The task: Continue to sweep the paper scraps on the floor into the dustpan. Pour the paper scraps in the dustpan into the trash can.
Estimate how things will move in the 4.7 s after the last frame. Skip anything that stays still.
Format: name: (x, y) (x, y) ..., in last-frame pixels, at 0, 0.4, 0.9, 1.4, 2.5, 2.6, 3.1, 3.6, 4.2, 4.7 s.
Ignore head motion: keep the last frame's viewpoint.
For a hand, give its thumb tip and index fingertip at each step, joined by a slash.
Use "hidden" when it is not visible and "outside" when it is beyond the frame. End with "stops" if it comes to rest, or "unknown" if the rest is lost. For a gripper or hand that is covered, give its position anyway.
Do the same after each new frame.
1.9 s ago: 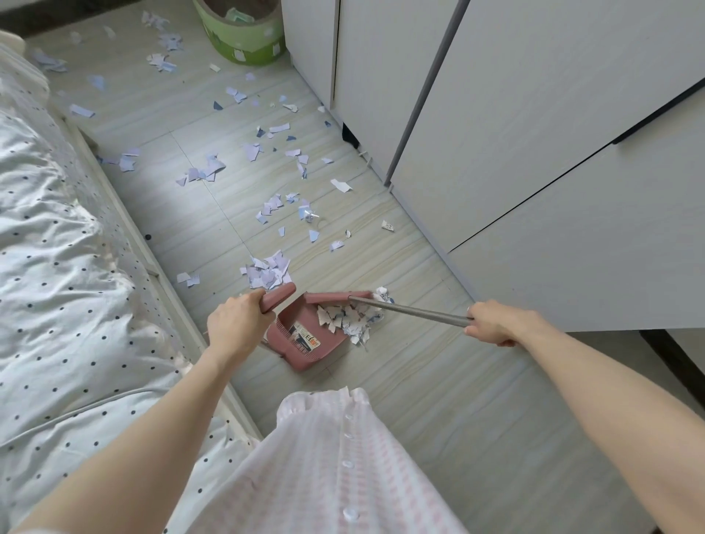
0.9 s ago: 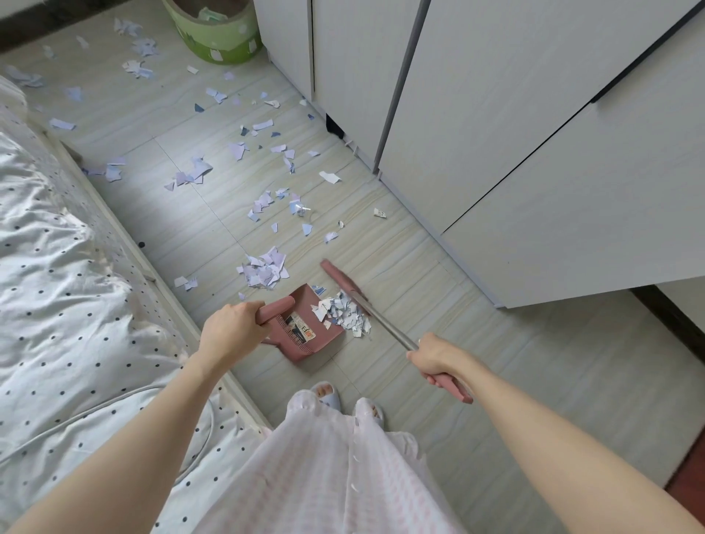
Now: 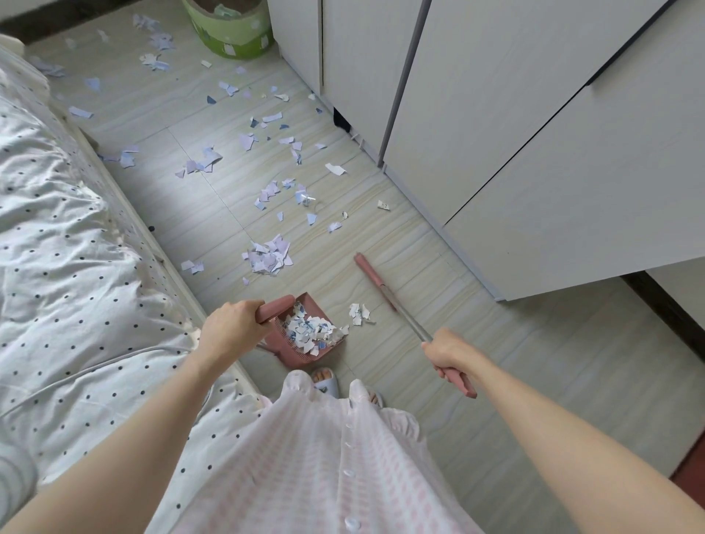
pink long-handled dustpan: (297, 333) (307, 343) (303, 342) (299, 346) (316, 357) (331, 350) (477, 350) (657, 498) outside outside
pink broom with metal handle: (402, 312) (362, 335) (367, 291) (346, 331) (385, 336) (405, 328) (566, 363) outside outside outside
small pile of white paper scraps: (310, 330) (318, 335) (306, 337) (300, 345) (315, 353) (329, 349) (477, 348) (689, 523) outside outside
left hand: (260, 318)/(260, 321) (273, 328)/(272, 330) (259, 338)/(261, 335) (264, 350)/(263, 350) (284, 342)/(283, 348) (296, 340)/(296, 342) (481, 308)/(466, 313) outside outside unknown
right hand: (429, 344)/(435, 368) (406, 360)/(416, 377) (409, 313)/(419, 327) (397, 335)/(412, 346) (433, 340)/(449, 352) (453, 340)/(465, 351) (596, 408)/(612, 425) outside outside outside

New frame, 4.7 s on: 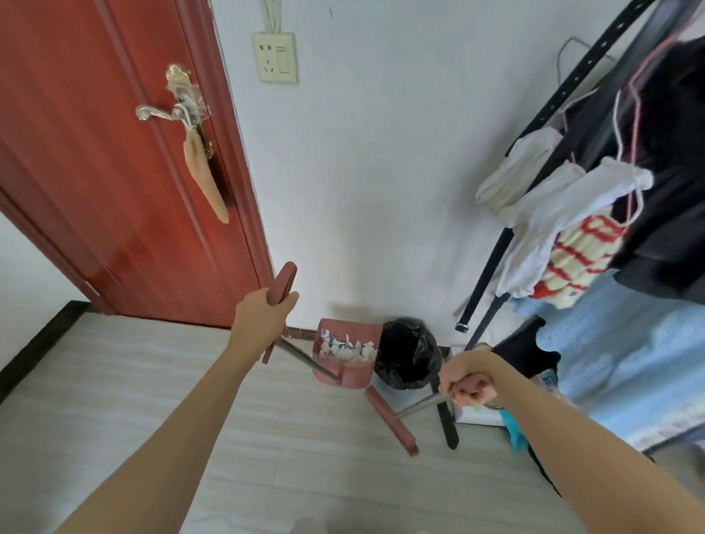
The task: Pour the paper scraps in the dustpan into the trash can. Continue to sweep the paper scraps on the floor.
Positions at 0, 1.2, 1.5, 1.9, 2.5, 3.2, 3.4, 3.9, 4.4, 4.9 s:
pink long-handled dustpan: (344, 357) (416, 337) (410, 335) (403, 320) (397, 338) (379, 328) (359, 343) (252, 387) outside outside
pink broom with metal handle: (413, 408) (440, 412) (430, 417) (421, 422) (416, 429) (367, 405) (339, 408) (288, 418) outside outside
small pile of white paper scraps: (347, 349) (408, 345) (405, 352) (387, 358) hidden hidden hidden hidden hidden hidden
left hand: (293, 292)/(286, 310) (278, 334)/(288, 344) (265, 378)/(277, 373) (278, 392)/(272, 389) (274, 406)/(272, 398) (185, 365)/(197, 368) (160, 384)/(178, 385) (41, 440)/(62, 461) outside unknown
right hand: (448, 393)/(453, 392) (477, 416)/(480, 419) (470, 421)/(473, 426) (460, 424)/(460, 431) (458, 434)/(462, 439) (405, 389)/(412, 391) (383, 390)/(390, 395) (320, 386)/(324, 385) (179, 478)/(183, 477) outside

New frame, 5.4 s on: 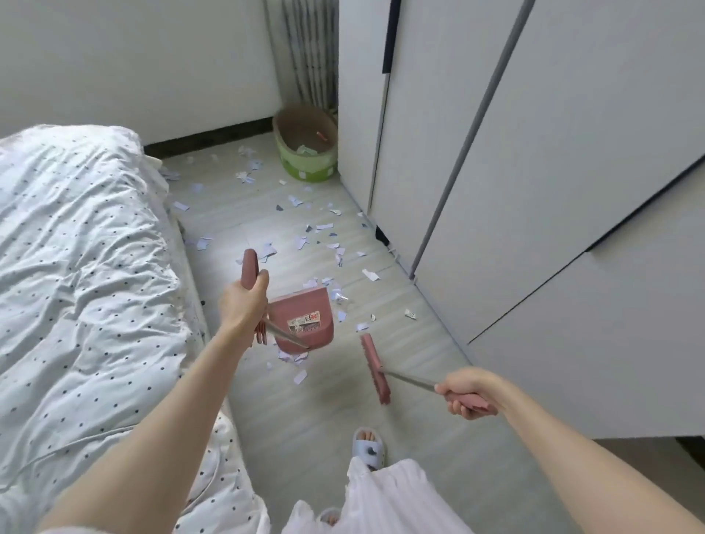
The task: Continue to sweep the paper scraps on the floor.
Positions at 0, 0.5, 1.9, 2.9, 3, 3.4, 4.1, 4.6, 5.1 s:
pink long-handled dustpan: (300, 322) (239, 253) (206, 168) (172, 136) (169, 134) (165, 120) (174, 109) (179, 100) (230, 144)
pink broom with metal handle: (404, 379) (327, 331) (287, 252) (240, 245) (238, 233) (218, 199) (242, 178) (269, 154) (334, 198)
scattered lilac paper scraps: (290, 352) (294, 335) (297, 271) stops
left hand: (263, 273)/(264, 294) (197, 241)/(200, 264) (173, 169)/(179, 185) (138, 149)/(141, 160) (135, 147)/(139, 159) (129, 129)/(133, 139) (141, 117)/(144, 126) (152, 102)/(157, 111) (210, 130)/(209, 142)
right hand: (442, 390)/(447, 399) (379, 321)/(392, 321) (317, 215)/(323, 217) (275, 218)/(280, 222) (277, 209)/(281, 213) (254, 183)/(261, 173) (276, 163)/(283, 167) (311, 148)/(319, 146) (376, 222)/(372, 220)

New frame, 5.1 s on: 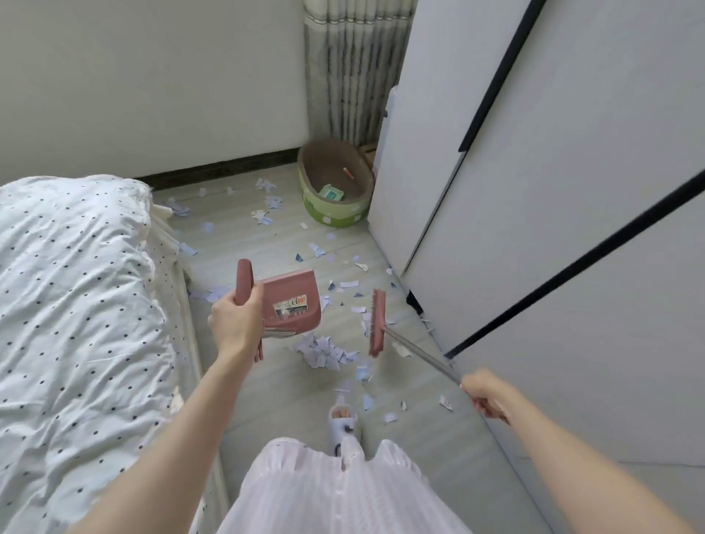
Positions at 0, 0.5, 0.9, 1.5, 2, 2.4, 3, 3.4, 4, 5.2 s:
pink long-handled dustpan: (289, 304) (407, 360) (411, 352) (330, 341) (316, 352) (262, 311) (273, 251) (303, 229) (287, 217) (298, 206)
pink broom with metal handle: (410, 346) (520, 466) (512, 447) (435, 366) (441, 388) (350, 347) (403, 290) (395, 261) (392, 222) (389, 222)
scattered lilac paper scraps: (324, 351) (324, 351) (324, 351) (378, 353) (364, 355) (323, 328) (310, 333) stops
left hand: (261, 283)/(260, 303) (360, 325)/(356, 341) (358, 327)/(358, 343) (301, 325)/(305, 350) (256, 339)/(261, 365) (225, 292)/(221, 314) (241, 231)/(239, 251) (258, 215)/(260, 231) (253, 207)/(254, 224) (265, 197)/(268, 209)
right hand: (472, 395)/(472, 401) (544, 483)/(550, 488) (514, 455)/(519, 457) (455, 387)/(463, 388) (429, 410)/(426, 406) (344, 374)/(341, 362) (404, 300)/(401, 293) (399, 275)/(396, 267) (377, 236)/(379, 230) (369, 243)/(367, 237)

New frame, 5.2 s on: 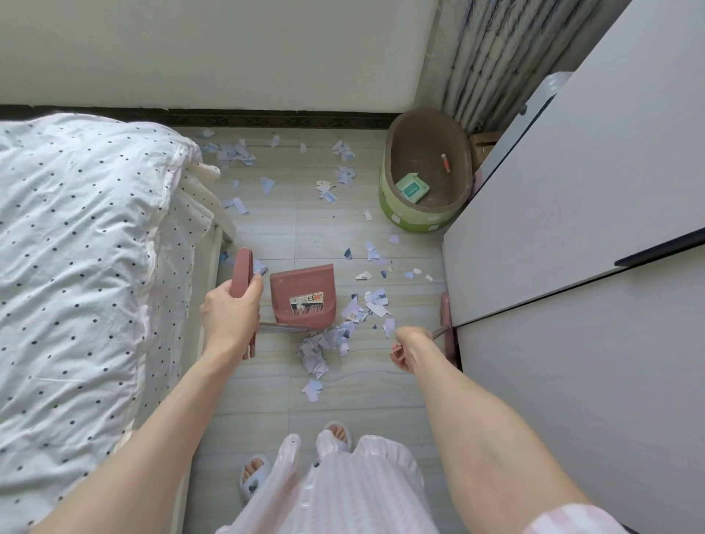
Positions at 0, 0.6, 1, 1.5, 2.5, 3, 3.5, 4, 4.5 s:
pink long-handled dustpan: (302, 298) (299, 298) (299, 292) (262, 310) (122, 406) (87, 424) (89, 401) (115, 345) (274, 238)
pink broom with metal handle: (443, 329) (436, 291) (417, 305) (382, 314) (263, 405) (247, 485) (212, 405) (284, 383) (412, 282)
scattered lilac paper scraps: (331, 339) (331, 339) (331, 339) (310, 346) (191, 388) (156, 414) (244, 323) (300, 276) (300, 276)
left hand: (257, 272)/(250, 300) (258, 269)/(252, 297) (254, 270)/(246, 296) (216, 283)/(208, 310) (92, 364)/(79, 395) (36, 385)/(24, 418) (33, 371)/(16, 405) (78, 311)/(65, 340) (222, 215)/(209, 238)
right hand: (402, 346)/(400, 343) (418, 325)/(413, 324) (406, 335)/(398, 337) (407, 341)/(396, 349) (281, 433)/(269, 436) (219, 489)/(195, 498) (224, 432)/(216, 444) (298, 410)/(281, 417) (420, 319)/(413, 340)

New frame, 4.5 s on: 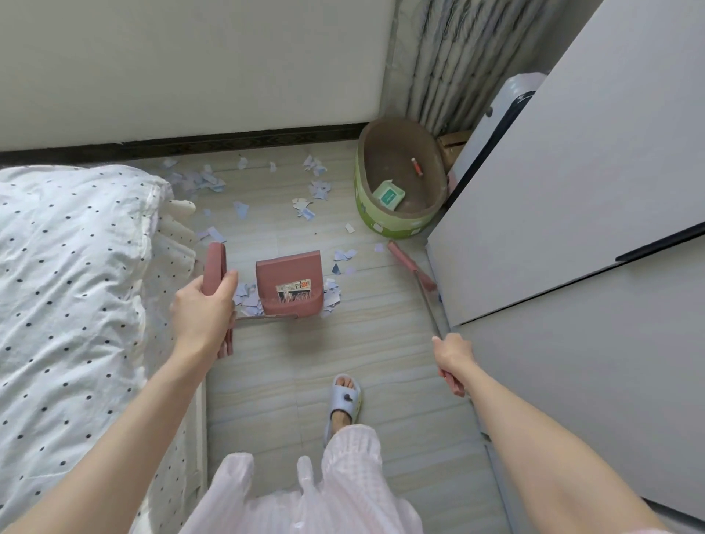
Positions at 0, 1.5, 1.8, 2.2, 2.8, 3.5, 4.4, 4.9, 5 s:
pink long-handled dustpan: (290, 285) (309, 249) (290, 255) (253, 246) (249, 200) (221, 197) (217, 289) (200, 294) (201, 297)
pink broom with metal handle: (427, 303) (439, 325) (397, 307) (351, 269) (392, 234) (317, 182) (260, 238) (242, 250) (245, 245)
scattered lilac paper scraps: (328, 295) (328, 295) (328, 295) (310, 283) (292, 265) (292, 265) (273, 273) (262, 278) (264, 274)
left hand: (232, 270)/(222, 297) (260, 223)/(248, 245) (230, 234)/(224, 254) (214, 222)/(202, 247) (185, 187)/(180, 208) (175, 169)/(167, 183) (168, 285)/(177, 304) (146, 309)/(152, 326) (149, 311)/(155, 329)
right hand: (440, 338)/(439, 362) (448, 372)/(438, 388) (400, 342)/(389, 340) (382, 291)/(383, 284) (411, 253)/(401, 253) (339, 202)/(337, 211) (298, 246)/(308, 246) (286, 248)/(289, 249) (294, 233)/(293, 234)

